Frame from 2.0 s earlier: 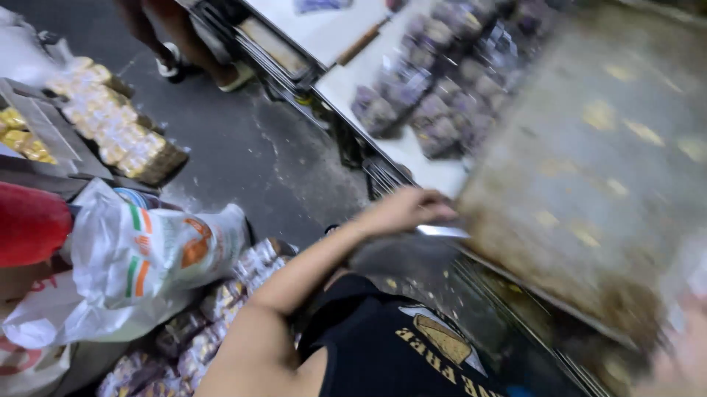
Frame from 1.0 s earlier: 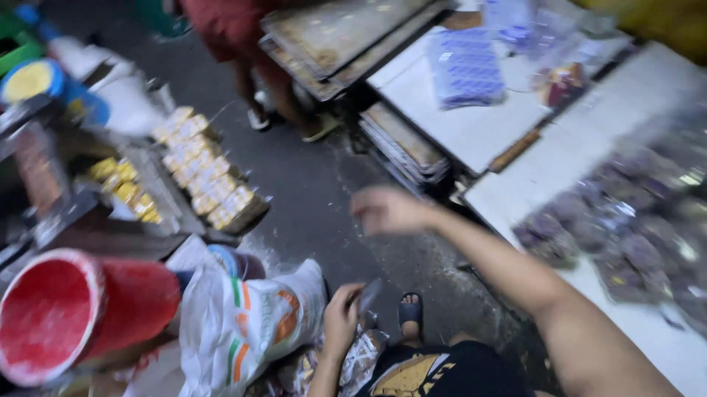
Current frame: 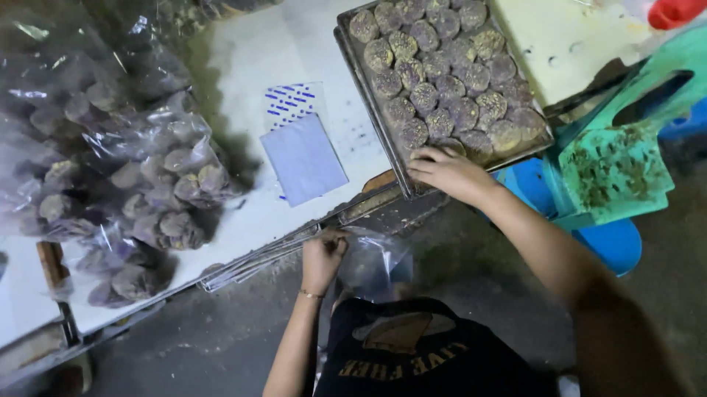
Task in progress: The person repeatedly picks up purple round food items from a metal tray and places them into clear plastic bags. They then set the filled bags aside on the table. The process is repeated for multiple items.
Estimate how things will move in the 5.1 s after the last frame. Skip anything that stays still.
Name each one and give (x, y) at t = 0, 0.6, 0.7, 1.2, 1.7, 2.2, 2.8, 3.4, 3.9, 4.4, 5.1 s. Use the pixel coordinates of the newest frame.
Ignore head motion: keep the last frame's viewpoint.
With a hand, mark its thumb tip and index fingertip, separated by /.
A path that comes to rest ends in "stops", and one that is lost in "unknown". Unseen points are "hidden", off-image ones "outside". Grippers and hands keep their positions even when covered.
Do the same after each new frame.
clear plastic bag: (373, 262) (393, 241) (395, 235) (426, 226) (434, 226) (410, 232) (394, 221) (412, 219) (430, 208) (431, 223) (356, 213)
purple round bun: (418, 161) (422, 166) (422, 166) (422, 166) (422, 166) (422, 166) (423, 167) (422, 182) hidden hidden hidden
purple round bun: (527, 124) (527, 124) (537, 119) (535, 121) (521, 128) (491, 135) (431, 150) (419, 174) hidden hidden hidden
left hand: (344, 239)/(348, 238) (355, 231)/(361, 231) (354, 230)/(358, 230) (383, 227)/(387, 218) (396, 237)/(408, 219) (381, 228)/(391, 221) (377, 216)/(398, 202) (404, 200)/(411, 171) (426, 183)/(416, 154) (423, 224)/(417, 187) (345, 229)/(336, 199)
right hand: (427, 180)/(408, 174) (461, 170)/(473, 146) (515, 153)/(517, 118) (531, 142)/(531, 117) (520, 144)/(517, 123) (480, 158)/(488, 132) (419, 182)/(428, 144) (447, 184)/(418, 182) (443, 180)/(426, 181) (423, 210)/(418, 219) (361, 199)/(337, 185)

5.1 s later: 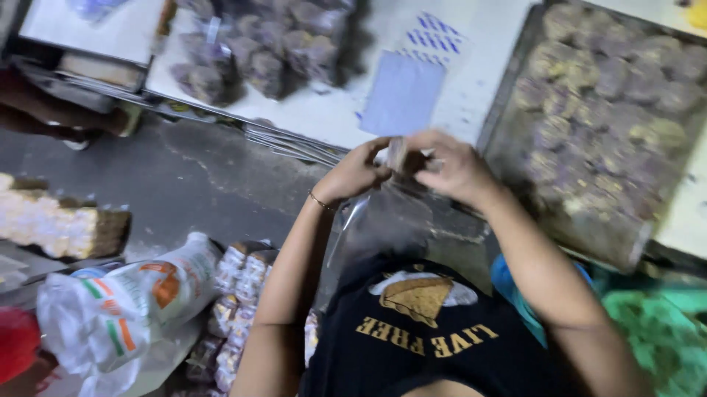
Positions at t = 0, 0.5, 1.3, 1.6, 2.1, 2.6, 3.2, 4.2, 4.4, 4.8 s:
clear plastic bag: (403, 171) (307, 109) (306, 82) stops
clear plastic bag: hidden hidden (410, 190) (454, 229) (429, 226) (436, 227) (428, 217) (472, 202) (485, 201) (524, 186)
purple round bun: (525, 208) (525, 208) (525, 208) (525, 208) (509, 200) (511, 201) (511, 201) (487, 206) (491, 207) hidden
purple round bun: (641, 201) (641, 201) (641, 201) (641, 201) (641, 201) (607, 198) (571, 175) (490, 202) (494, 203) hidden
left hand: (384, 175)/(399, 146) (249, 103)/(247, 89) (432, 171)/(428, 165) (451, 192)/(430, 202) (407, 209)/(412, 212) (403, 214)/(419, 215) (406, 204)/(412, 205) (479, 186)/(507, 179) (508, 186)/(529, 173) (514, 187)/(540, 161)
right hand: (418, 165)/(410, 137) (308, 89)/(312, 90) (424, 181)/(437, 173) (491, 222)/(488, 234) (510, 217)/(521, 199) (591, 204)/(621, 184) (573, 201)/(585, 165) (496, 218)/(485, 186) (506, 208)/(493, 191) (552, 153)/(542, 131)

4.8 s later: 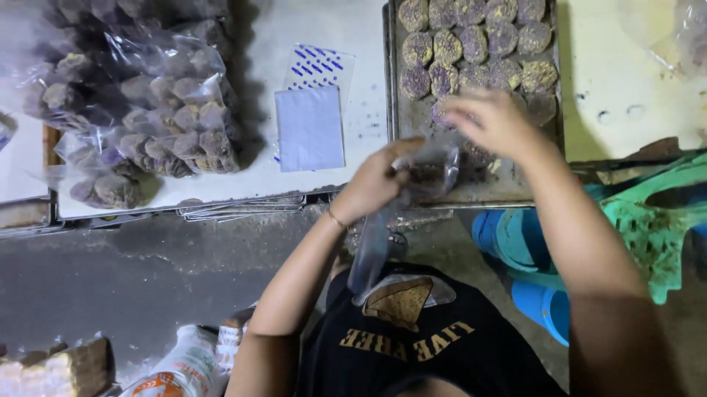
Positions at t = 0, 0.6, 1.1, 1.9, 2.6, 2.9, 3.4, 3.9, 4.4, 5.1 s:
clear plastic bag: (429, 174) (430, 173) (331, 148) (161, 141) hidden hidden hidden hidden hidden hidden
clear plastic bag: hidden hidden hidden hidden (347, 173) (351, 200) (370, 214) (372, 209) (384, 191) (406, 157)
purple round bun: (480, 153) (480, 153) (480, 153) (480, 153) (480, 153) (480, 153) (480, 153) (546, 105) (424, 126) hidden
purple round bun: (415, 84) (415, 84) hidden hidden (407, 77) (417, 132) (424, 136) (424, 136) (419, 138) hidden
left hand: (420, 179)/(433, 146) (412, 169)/(427, 131) (315, 146)/(319, 128) (178, 182)/(175, 178) (320, 163)/(334, 155) (314, 194)/(330, 180) (332, 202)/(348, 191) (343, 199)/(362, 194) (379, 186)/(397, 164) (398, 149)/(420, 117)
right hand: (447, 130)/(431, 114) (473, 95)/(481, 57) (361, 149)/(354, 135) (151, 149)/(138, 113) (422, 112)/(385, 87) (411, 151)/(415, 128) (497, 130)/(517, 108) (521, 121)/(563, 94) (412, 161)/(435, 110) (406, 165)/(403, 147)

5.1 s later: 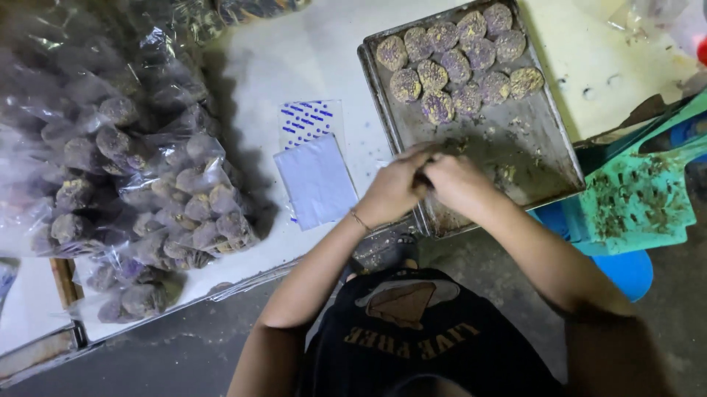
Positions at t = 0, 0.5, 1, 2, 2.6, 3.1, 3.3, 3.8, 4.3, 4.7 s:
clear plastic bag: (431, 187) (453, 171) (460, 169) (308, 201) (166, 169) hidden hidden hidden hidden hidden
clear plastic bag: hidden hidden hidden hidden hidden (333, 208) (382, 229) (430, 226) (380, 237) (387, 244)
purple round bun: hidden hidden hidden hidden hidden (482, 137) (482, 137) (482, 137) (456, 153) (456, 151)
purple round bun: (526, 82) (526, 82) (526, 82) (526, 82) (526, 82) (526, 82) (526, 82) (526, 82) (526, 82) (518, 53)
left hand: (427, 185)/(439, 150) (436, 185)/(446, 144) (441, 180)/(446, 136) (313, 206)/(311, 187) (213, 200)/(206, 190) (319, 199)/(326, 188) (358, 195)/(366, 190) (398, 199)/(399, 199) (346, 233)/(355, 218) (351, 245)/(361, 232)
right hand: (429, 193)/(421, 177) (450, 138)/(434, 122) (468, 123)/(439, 94) (321, 192)/(316, 184) (357, 183)/(350, 177) (337, 194)/(334, 186) (377, 202)/(372, 201) (459, 197)/(457, 202) (464, 158)/(464, 144) (507, 67)/(527, 37)

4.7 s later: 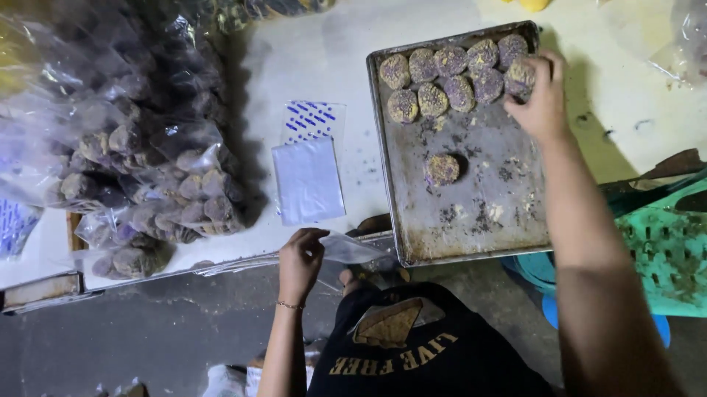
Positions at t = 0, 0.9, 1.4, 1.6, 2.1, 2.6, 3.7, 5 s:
clear plastic bag: (353, 251) (345, 240) (354, 243) (388, 236) (409, 226) (410, 189) (416, 204) (46, 170)
purple round bun: (442, 169) (442, 169) (438, 179) (423, 185) (421, 208) hidden hidden hidden
purple round bun: (520, 77) (518, 53) (449, 170) (444, 176) (426, 203) hidden hidden hidden
purple round bun: hidden hidden (447, 127) (447, 127) (447, 127) (447, 127) (464, 127) hidden
purple round bun: hidden hidden (479, 136) (479, 136) (479, 136) (479, 136) (479, 106) hidden
left hand: (317, 246)/(329, 235) (320, 228)/(339, 216) (363, 221)/(382, 212) (382, 213)/(397, 200) (404, 205)/(418, 183) (440, 230)/(458, 198) (403, 193)/(425, 161) (96, 180)/(39, 152)
right hand: (508, 90)/(531, 62) (508, 76)/(530, 28) (433, 189)/(445, 158) (410, 197)/(446, 149) (433, 235)/(404, 193) (415, 210)/(401, 189) (456, 144)/(480, 92) (278, 205)/(272, 193)

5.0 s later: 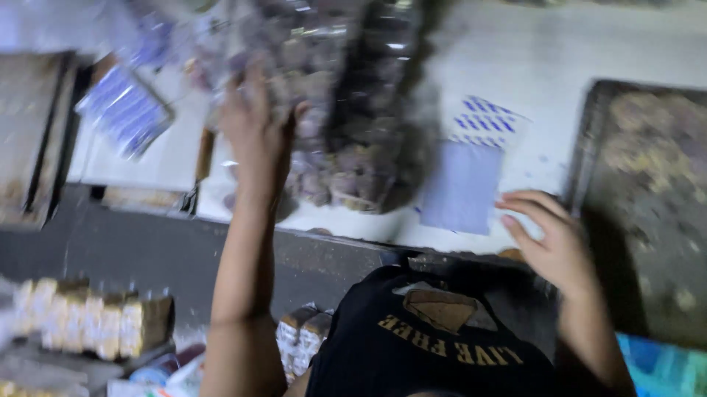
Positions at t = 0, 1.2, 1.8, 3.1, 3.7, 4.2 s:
clear plastic bag: hidden (516, 263) (521, 252) (564, 260) (629, 242) (655, 218)
purple round bun: (638, 151) (638, 151) (638, 151) (635, 200) hidden hidden
purple round bun: outside outside outside (661, 190) hidden hidden
left hand: (295, 119)/(264, 73) (474, 254)/(493, 236) (480, 242)/(502, 229) (581, 231)/(604, 220) (642, 238)/(671, 209) (617, 206)/(644, 167)
right hand: (505, 220)/(499, 204) (656, 192)/(681, 171) (687, 162)/outside (620, 208)/(675, 182) (644, 233)/(625, 210) (654, 166)/(655, 123)

